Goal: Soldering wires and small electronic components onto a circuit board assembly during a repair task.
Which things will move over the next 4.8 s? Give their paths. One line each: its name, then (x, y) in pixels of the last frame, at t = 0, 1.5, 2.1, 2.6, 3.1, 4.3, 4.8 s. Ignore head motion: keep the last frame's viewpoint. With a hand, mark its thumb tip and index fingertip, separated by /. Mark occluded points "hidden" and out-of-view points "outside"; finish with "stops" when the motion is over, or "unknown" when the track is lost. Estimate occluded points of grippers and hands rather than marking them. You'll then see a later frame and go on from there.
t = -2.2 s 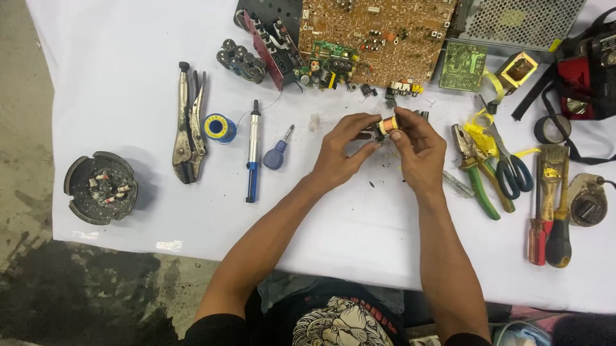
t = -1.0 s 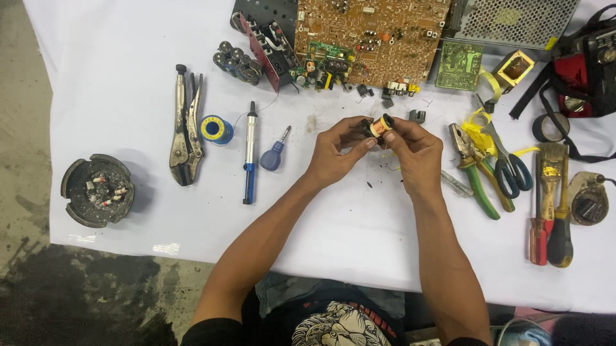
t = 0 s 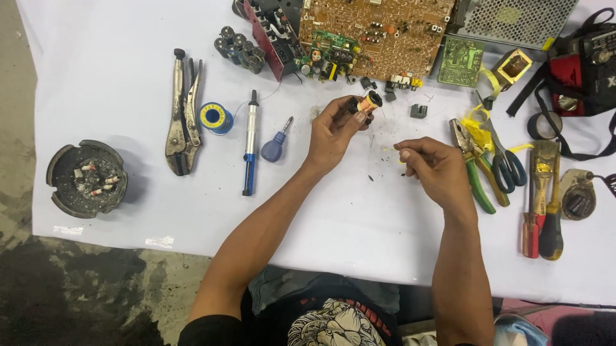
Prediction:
small copper-wound transformer coil: (368, 104) (346, 91) (362, 111) (371, 127) (355, 105) (324, 84) (323, 82)
left hand: (362, 115)/(361, 100) (339, 104)/(334, 82) (358, 123)/(354, 97) (366, 136)/(365, 113) (349, 112)/(351, 101) (315, 85)/(327, 85) (313, 86)/(321, 85)
right hand: (404, 153)/(399, 147) (404, 186)/(401, 187) (374, 138)/(389, 104) (401, 110)/(397, 105) (380, 162)/(375, 161) (443, 183)/(430, 180) (454, 183)/(450, 177)

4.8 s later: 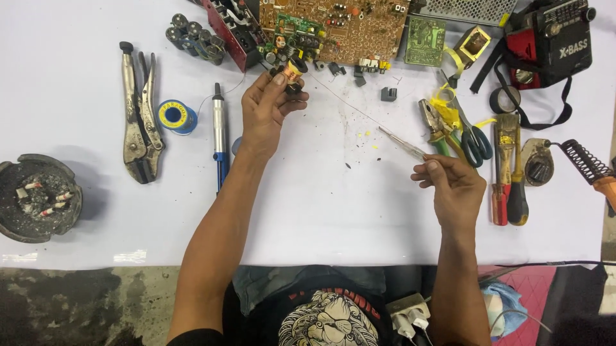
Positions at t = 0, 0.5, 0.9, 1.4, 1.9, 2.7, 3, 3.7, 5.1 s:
small copper-wound transformer coil: (292, 71) (288, 68) (304, 76) (343, 107) (346, 111) (313, 78) (310, 76) (294, 66) (340, 101)
left hand: (281, 76)/(290, 74) (279, 75)/(287, 70) (296, 84)/(299, 69) (340, 115)/(338, 93) (343, 122)/(339, 98) (312, 91)/(298, 69) (310, 90)/(296, 67) (295, 80)/(283, 58) (339, 115)/(329, 89)
right hand: (430, 163)/(426, 158) (420, 168)/(424, 162) (417, 174)/(420, 159) (354, 116)/(349, 96) (379, 94)/(379, 97) (391, 183)/(380, 189) (406, 202)/(389, 202) (411, 252)/(398, 249) (357, 121)/(355, 122)

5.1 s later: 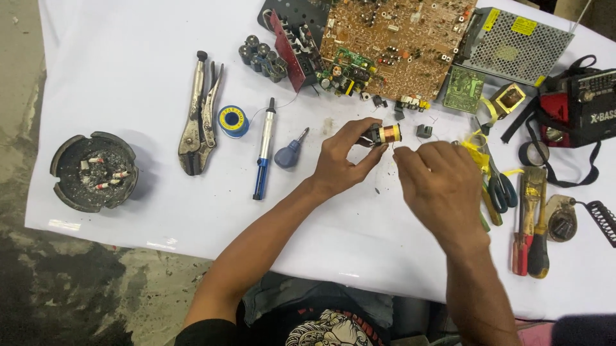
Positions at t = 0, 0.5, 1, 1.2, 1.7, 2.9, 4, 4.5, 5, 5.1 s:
small copper-wound transformer coil: (387, 134) (395, 143) (390, 137) (394, 141) (402, 158) (399, 148) (398, 152) (396, 141) (385, 130) (388, 131)
left hand: (383, 145)/(379, 122) (386, 155)/(388, 130) (385, 148)/(384, 122) (388, 152)/(389, 128) (395, 169)/(398, 144) (393, 158)/(394, 135) (392, 160)/(396, 139) (388, 148)/(388, 132) (379, 136)/(381, 125) (382, 138)/(384, 126)
right hand: (400, 153)/(399, 154) (408, 131)/(400, 127) (392, 158)/(386, 160) (409, 162)/(401, 157) (410, 144)/(402, 141) (404, 173)/(399, 175) (406, 151)/(401, 150) (406, 148)/(406, 148) (426, 154)/(429, 146) (426, 150)/(436, 137)

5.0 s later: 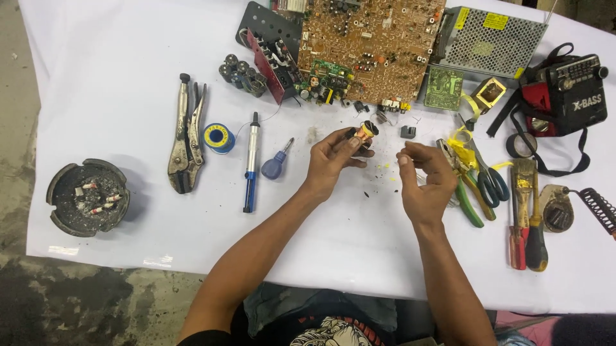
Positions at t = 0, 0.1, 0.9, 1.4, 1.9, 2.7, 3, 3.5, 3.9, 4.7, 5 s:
small copper-wound transformer coil: (365, 134) (368, 135) (378, 150) (375, 146) (378, 148) (383, 153) (383, 156) (379, 154) (377, 148) (384, 156) (384, 155)
left hand: (358, 140)/(361, 130) (362, 142)/(364, 130) (371, 155)/(377, 140) (368, 153)/(373, 138) (372, 157)/(373, 138) (376, 164)/(375, 142) (378, 167)/(377, 146) (375, 165)/(373, 144) (373, 161)/(370, 139) (380, 167)/(379, 146) (380, 167)/(378, 143)
right hand: (406, 155)/(407, 146) (404, 151)/(412, 137) (383, 157)/(383, 130) (389, 157)/(395, 146) (390, 158)/(394, 149) (400, 153)/(400, 152) (406, 156)/(406, 155) (396, 161)/(391, 156) (390, 162)/(385, 161) (400, 159)/(402, 149) (392, 160)/(398, 151)

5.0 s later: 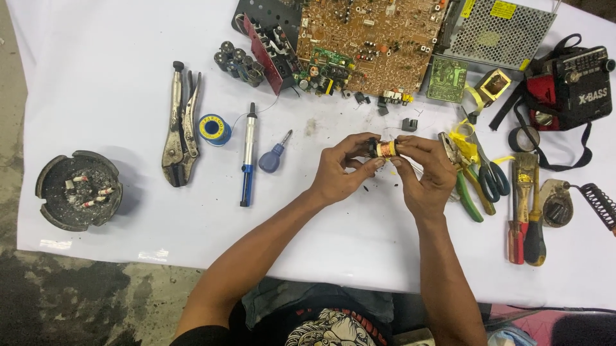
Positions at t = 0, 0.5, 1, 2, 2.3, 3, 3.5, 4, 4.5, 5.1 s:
small copper-wound transformer coil: (385, 149) (385, 147) (389, 153) (386, 148) (388, 154) (384, 150) (380, 150) (399, 124) (386, 116) (366, 90)
left hand: (380, 162)/(379, 137) (379, 158)/(382, 137) (381, 161)/(387, 142) (380, 158)/(385, 138) (384, 166)/(388, 144) (378, 155)/(382, 137) (378, 156)/(381, 135) (365, 151)/(368, 131) (361, 142)/(342, 112) (367, 147)/(350, 111)
right hand: (393, 154)/(400, 145) (397, 158)/(390, 156) (414, 146)/(402, 128) (391, 159)/(402, 136) (393, 165)/(396, 139) (397, 166)/(397, 137) (389, 164)/(393, 137) (393, 132)/(403, 106) (392, 116)/(388, 99) (361, 95)/(362, 69)

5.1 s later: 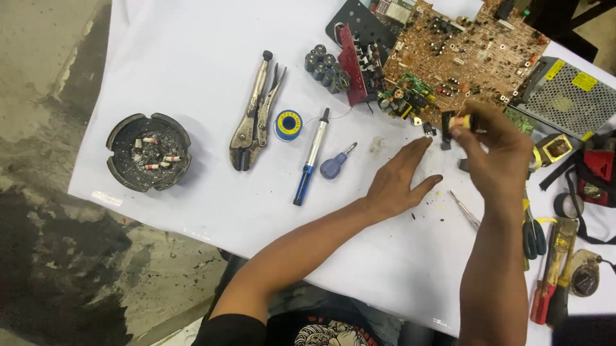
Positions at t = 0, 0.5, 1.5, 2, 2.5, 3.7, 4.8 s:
small copper-wound transformer coil: (458, 124) (390, 19) (324, 39) (330, 37) stops
cluster of dark cylindrical capacitors: (326, 69) (326, 69) (326, 69) (326, 69) (326, 65) (424, 163) (419, 182)
metal tweezers: (465, 210) (465, 210) (465, 210) (465, 210) (465, 210) (465, 210) (489, 207)
left hand: (437, 177)/(427, 139) (439, 181)/(438, 155) (427, 182)/(425, 176) (432, 179)/(436, 164) (415, 188)/(405, 192) (435, 184)/(437, 148) (420, 198)/(431, 172)
right hand: (454, 128)/(465, 105) (389, 24)/outside (319, 47)/(314, 31) (344, 22)/outside (337, 70)/(348, 73) (475, 217)/(497, 189) (491, 219)/(501, 213)

